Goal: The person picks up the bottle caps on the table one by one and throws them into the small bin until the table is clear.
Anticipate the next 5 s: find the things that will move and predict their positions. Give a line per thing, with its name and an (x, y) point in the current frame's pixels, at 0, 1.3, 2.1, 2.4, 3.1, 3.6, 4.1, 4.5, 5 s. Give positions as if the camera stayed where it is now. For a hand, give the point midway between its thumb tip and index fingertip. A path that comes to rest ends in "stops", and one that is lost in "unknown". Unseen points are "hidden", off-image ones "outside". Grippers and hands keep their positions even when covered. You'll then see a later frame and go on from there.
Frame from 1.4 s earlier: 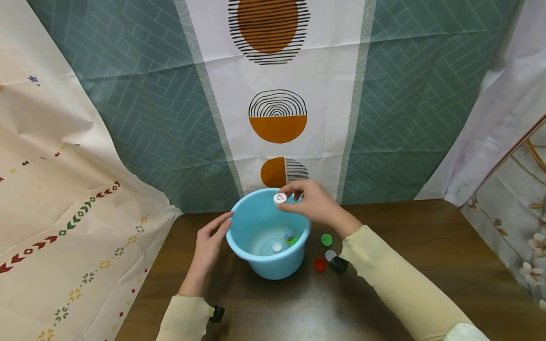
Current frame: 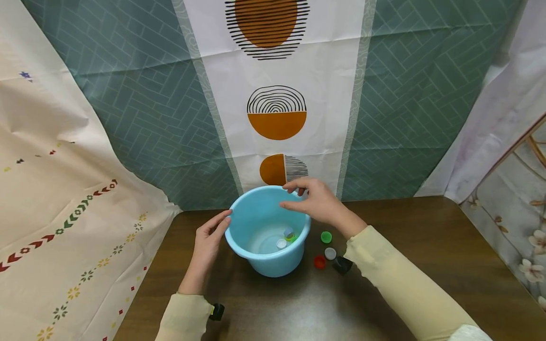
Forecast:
lime green bottle cap: hidden (382, 277) (382, 277) (382, 277) (382, 277) (380, 275) (378, 273) (378, 273) (377, 261)
right hand: (280, 198) (337, 217) (365, 241) (370, 251) (377, 274) (377, 275) (376, 276) (376, 278) (374, 266)

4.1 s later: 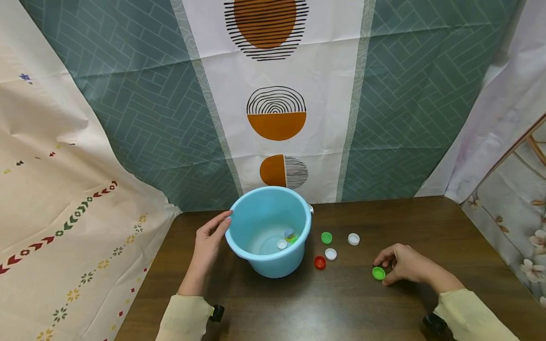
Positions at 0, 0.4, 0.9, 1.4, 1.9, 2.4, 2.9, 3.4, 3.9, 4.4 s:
lime green bottle cap: (378, 274) (379, 273) (377, 262) (372, 245) (364, 234) (351, 226) (340, 219) (325, 207) (312, 202) (289, 199)
right hand: (376, 277) (377, 278) (375, 266) (372, 250) (362, 239) (348, 231) (337, 223) (323, 212) (309, 207) (287, 203)

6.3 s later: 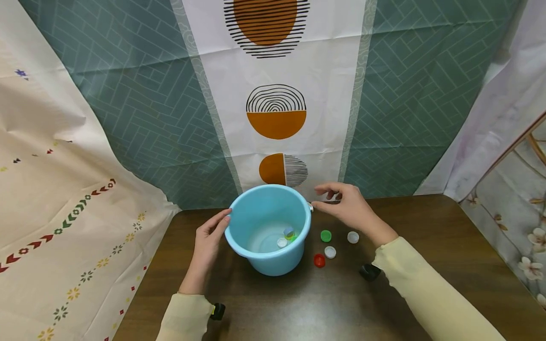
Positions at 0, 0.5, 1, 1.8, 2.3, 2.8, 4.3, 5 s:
white bottle cap: (353, 237) (353, 237) (353, 237) (353, 237) (350, 239) (350, 239) (352, 218) (345, 209)
right hand: (312, 198) (351, 209) (357, 224) (351, 239) (350, 243) (349, 242) (351, 221) (343, 212)

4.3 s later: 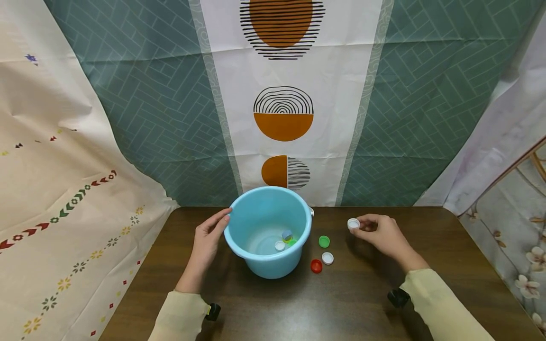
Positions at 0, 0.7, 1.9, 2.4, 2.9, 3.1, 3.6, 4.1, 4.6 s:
white bottle cap: (353, 224) (347, 214) (322, 194) (307, 191) (288, 194) (282, 196) (269, 201) (262, 251) (262, 251)
right hand: (351, 228) (345, 218) (320, 198) (304, 195) (285, 199) (279, 200) (267, 205) (266, 205) (277, 201)

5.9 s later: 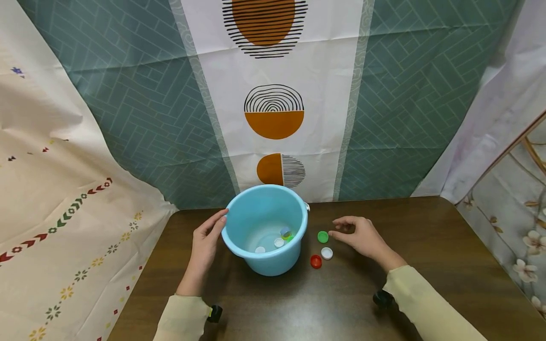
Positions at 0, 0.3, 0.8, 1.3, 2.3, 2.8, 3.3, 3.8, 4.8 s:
white bottle cap: (327, 253) (327, 253) (327, 253) (327, 252) (332, 235) (338, 220) (344, 208) (340, 200) (312, 187)
right hand: (329, 229) (326, 240) (324, 253) (324, 256) (328, 241) (335, 224) (341, 213) (338, 204) (310, 191)

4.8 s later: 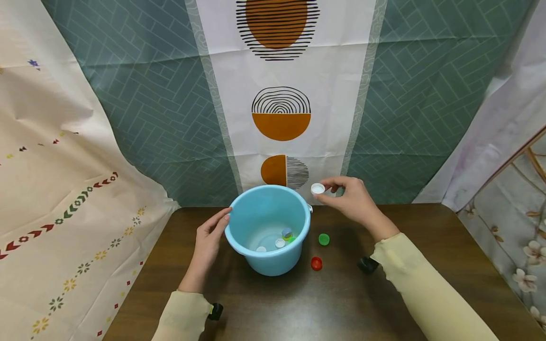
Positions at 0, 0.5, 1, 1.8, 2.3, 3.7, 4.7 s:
white bottle cap: (317, 189) (304, 189) (289, 194) (275, 198) (271, 248) stops
right hand: (314, 193) (300, 193) (285, 197) (273, 201) (276, 199) (321, 244) (313, 263)

